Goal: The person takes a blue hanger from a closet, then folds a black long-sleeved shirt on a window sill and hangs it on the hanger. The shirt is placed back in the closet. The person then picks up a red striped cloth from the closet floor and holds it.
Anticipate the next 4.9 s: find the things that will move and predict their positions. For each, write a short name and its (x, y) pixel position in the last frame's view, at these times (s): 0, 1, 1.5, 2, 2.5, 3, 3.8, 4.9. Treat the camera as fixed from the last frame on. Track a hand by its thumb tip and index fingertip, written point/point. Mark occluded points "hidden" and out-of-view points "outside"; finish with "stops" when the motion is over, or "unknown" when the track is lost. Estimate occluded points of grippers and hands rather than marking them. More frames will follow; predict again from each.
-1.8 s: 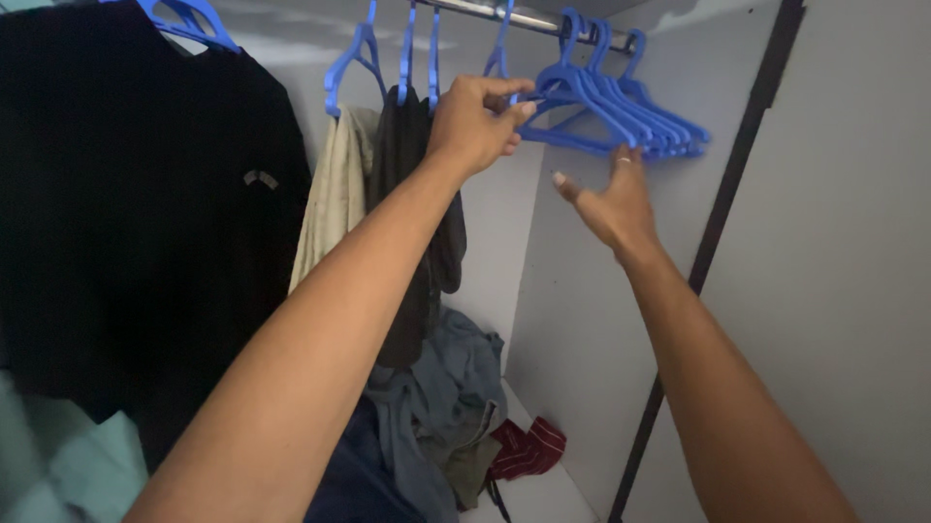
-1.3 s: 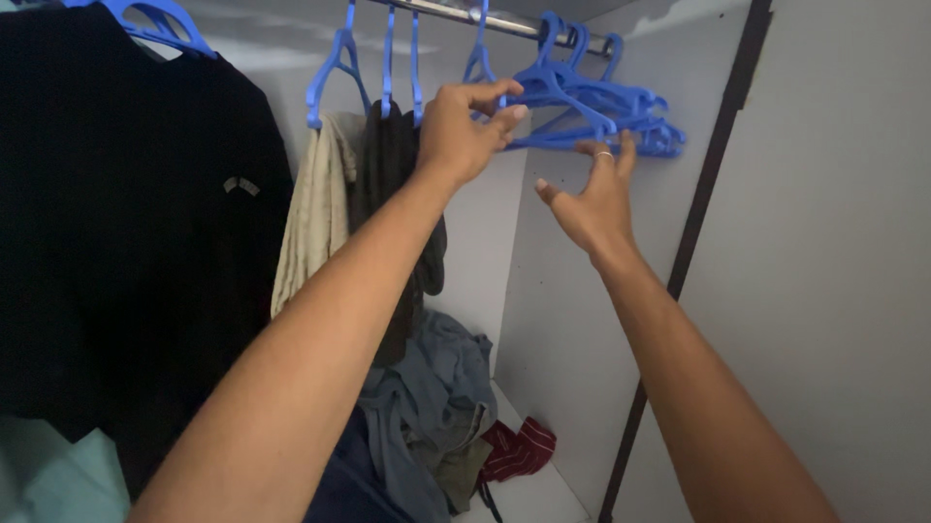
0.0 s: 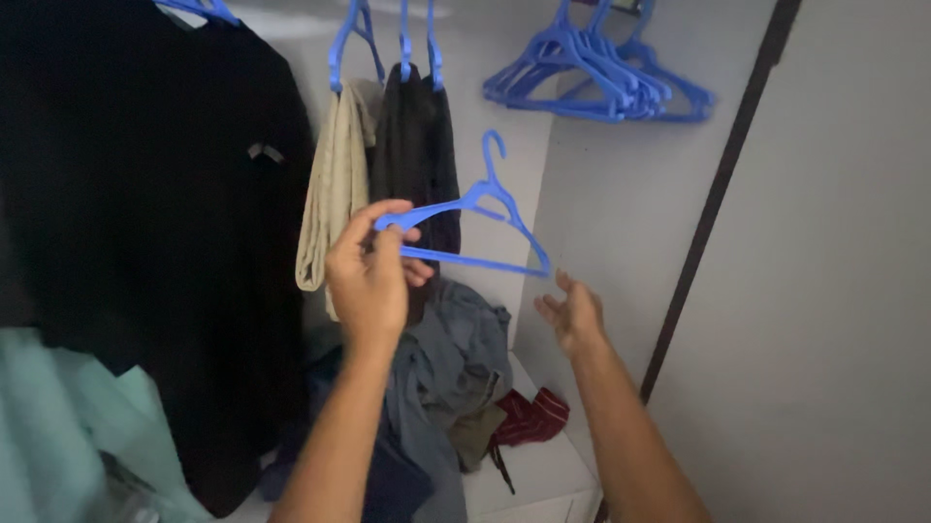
blue plastic hanger: (473, 225) (423, 464) outside outside hidden hidden hidden hidden
left hand: (394, 226)/(406, 207) (276, 493)/(317, 457) outside unknown
right hand: (570, 279)/(563, 275) (535, 479)/(525, 475) outside outside outside unknown

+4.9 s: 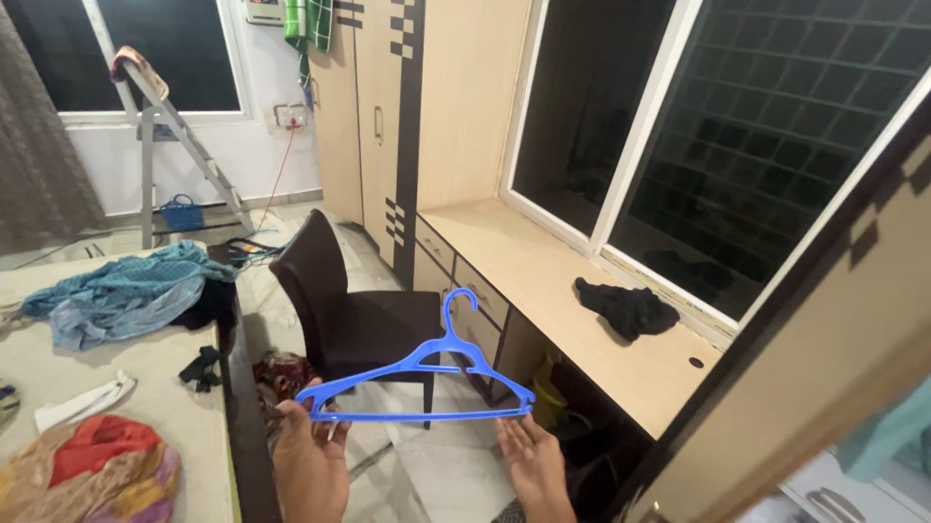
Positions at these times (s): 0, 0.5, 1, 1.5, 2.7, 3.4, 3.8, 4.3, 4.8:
blue plastic hanger: (426, 382) (486, 305) (499, 276) (494, 229) (518, 196) (575, 189) (602, 188) (634, 193) (634, 221)
left hand: (282, 406)/(314, 385) (461, 320)/(467, 313) (483, 304)/(475, 293) (443, 232)/(440, 234) (467, 183)/(467, 182) (535, 166)/(534, 168) (566, 164)/(565, 166) (608, 167)/(609, 169) (609, 200)/(610, 203)
right hand: (529, 416)/(515, 411) (496, 314)/(465, 320) (526, 309)/(515, 302) (551, 270)/(541, 271) (578, 242)/(580, 246) (624, 236)/(627, 240) (643, 234)/(648, 238) (655, 236)/(661, 245) (647, 261)/(654, 272)

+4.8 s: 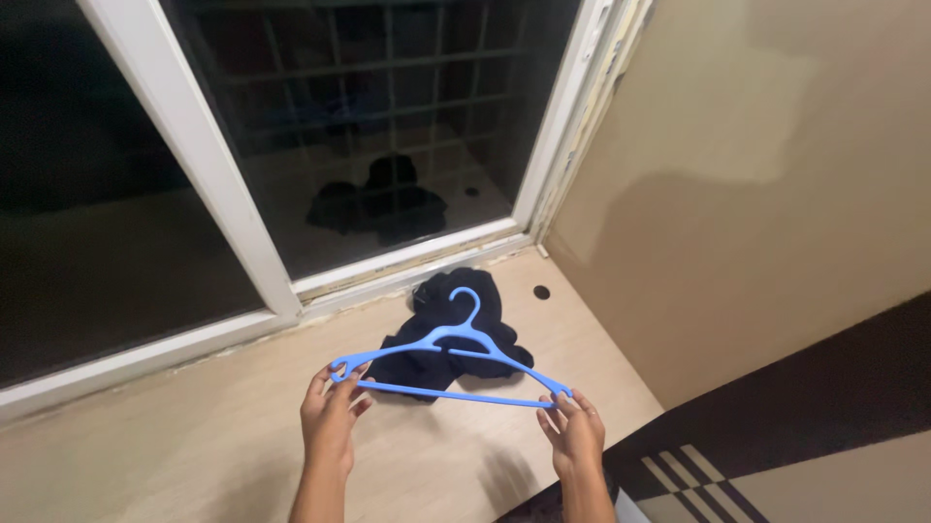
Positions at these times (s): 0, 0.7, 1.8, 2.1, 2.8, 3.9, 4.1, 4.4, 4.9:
blue plastic hanger: (454, 363) (498, 383) (550, 385) (551, 374) (545, 398) stops
black drawstring pants: (448, 334) (448, 334) (419, 378) (418, 375) (400, 438) (324, 401) (324, 405) (330, 422) (349, 403)
left hand: (352, 375)/(344, 364) (424, 375)/(416, 367) (477, 406)/(461, 398) (470, 428)/(451, 417) (411, 522)/(395, 467) (272, 457)/(251, 441) (261, 454)/(243, 444) (215, 464)/(193, 451) (374, 379)/(361, 360)
right hand: (561, 399)/(571, 391) (584, 428)/(588, 429) (589, 435)/(594, 435) (571, 434)/(589, 431) (471, 449)/(482, 431) (445, 420)/(460, 402) (425, 434)/(439, 416) (448, 439)/(463, 426) (451, 442)/(468, 430)

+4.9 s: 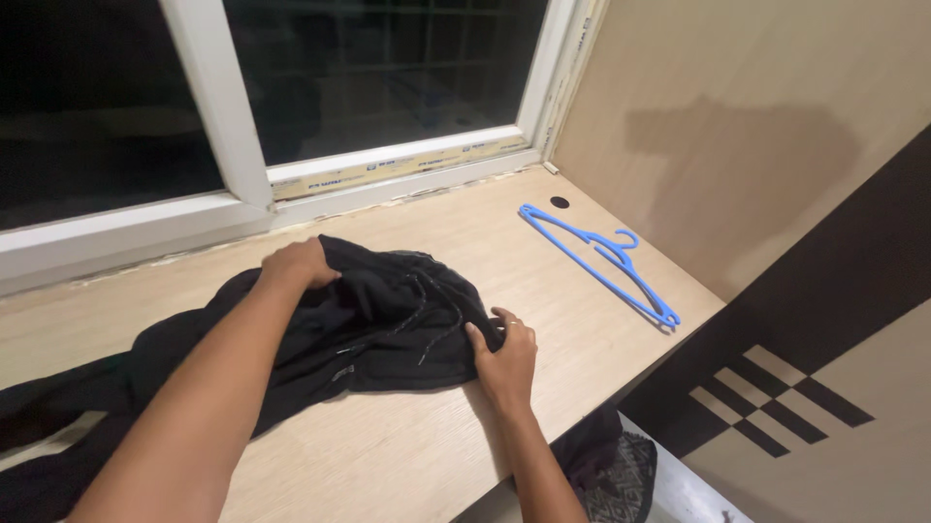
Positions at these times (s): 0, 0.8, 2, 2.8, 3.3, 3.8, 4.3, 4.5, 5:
black drawstring pants: (298, 341) (265, 340) (272, 349) (227, 387) (211, 374) (198, 381) (213, 386) (203, 391) (198, 389)
left hand: (335, 269)/(312, 247) (237, 346)/(230, 333) outside outside outside outside outside outside outside
right hand: (470, 325)/(493, 310) (472, 326)/(507, 315) (492, 318)/(491, 288) (392, 344)/(375, 316) (179, 461)/(188, 404) (400, 300)/(417, 311) (381, 204)/(375, 186) (384, 225)/(373, 188) (454, 167)/(443, 152)

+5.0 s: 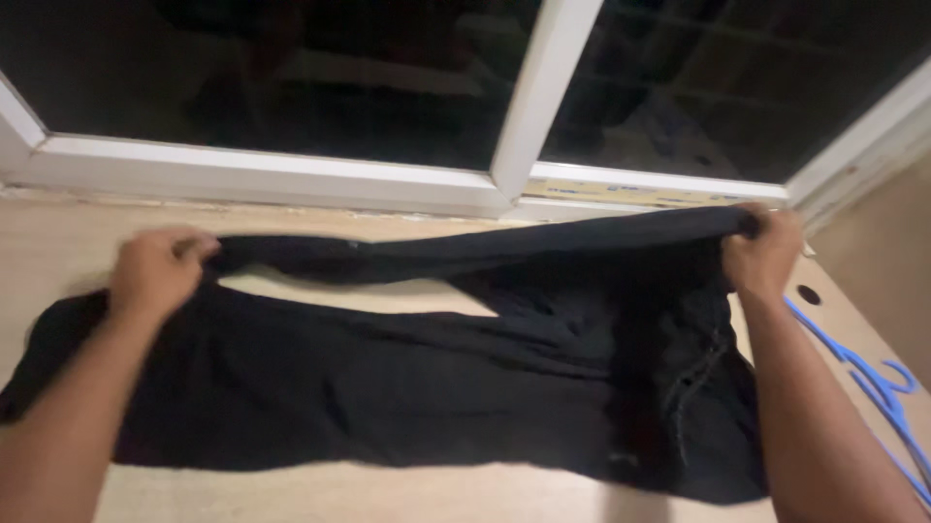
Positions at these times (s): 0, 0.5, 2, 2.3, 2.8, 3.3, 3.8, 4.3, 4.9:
black drawstring pants: (429, 356) (451, 351) (441, 369) (446, 373) (443, 362) (440, 374) (446, 353) (450, 354) (441, 356)
left hand: (211, 244)/(206, 237) (259, 272)/(248, 261) (27, 302)/(16, 323) (51, 323)/(37, 285) (154, 242)/(125, 256) (162, 278)/(132, 279) (143, 331)/(74, 361) (136, 371)/(77, 376) (30, 415)/(25, 419)
right hand: (742, 232)/(735, 212) (771, 388)/(762, 351) (764, 392)/(807, 388) (763, 386)/(818, 399) (741, 407)/(794, 425) (774, 408)/(803, 414) (629, 396)/(647, 379) (499, 427)/(522, 386) (520, 423)/(525, 400)

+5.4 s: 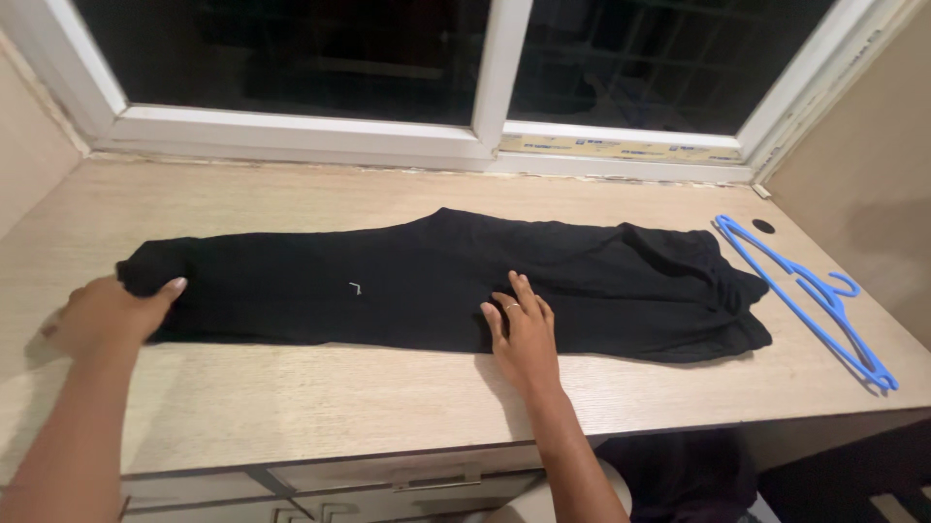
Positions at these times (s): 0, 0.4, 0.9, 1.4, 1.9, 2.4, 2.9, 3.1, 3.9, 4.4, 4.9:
black drawstring pants: (436, 286) (440, 284) (438, 280) (434, 280) (441, 277) (482, 284) (507, 285) (525, 289) (532, 285) (536, 280) (535, 277)
left hand: (180, 292)/(124, 305) (189, 272)/(143, 277) (138, 219)/(106, 217) (213, 164)/(178, 135) (250, 160)/(217, 135) (368, 172)/(338, 144) (398, 235)/(394, 232) (403, 268)/(399, 256) (383, 221)/(375, 206) (354, 223)/(353, 227) (431, 248)/(435, 233)
right hand: (487, 306)/(497, 294) (489, 304)/(497, 292) (488, 305)/(496, 293) (458, 292)/(464, 280) (347, 293)/(341, 287) (353, 289)/(357, 284) (438, 288)/(454, 269) (499, 269)/(527, 250) (462, 266)/(473, 242) (371, 325)/(365, 302) (435, 257)/(441, 240)

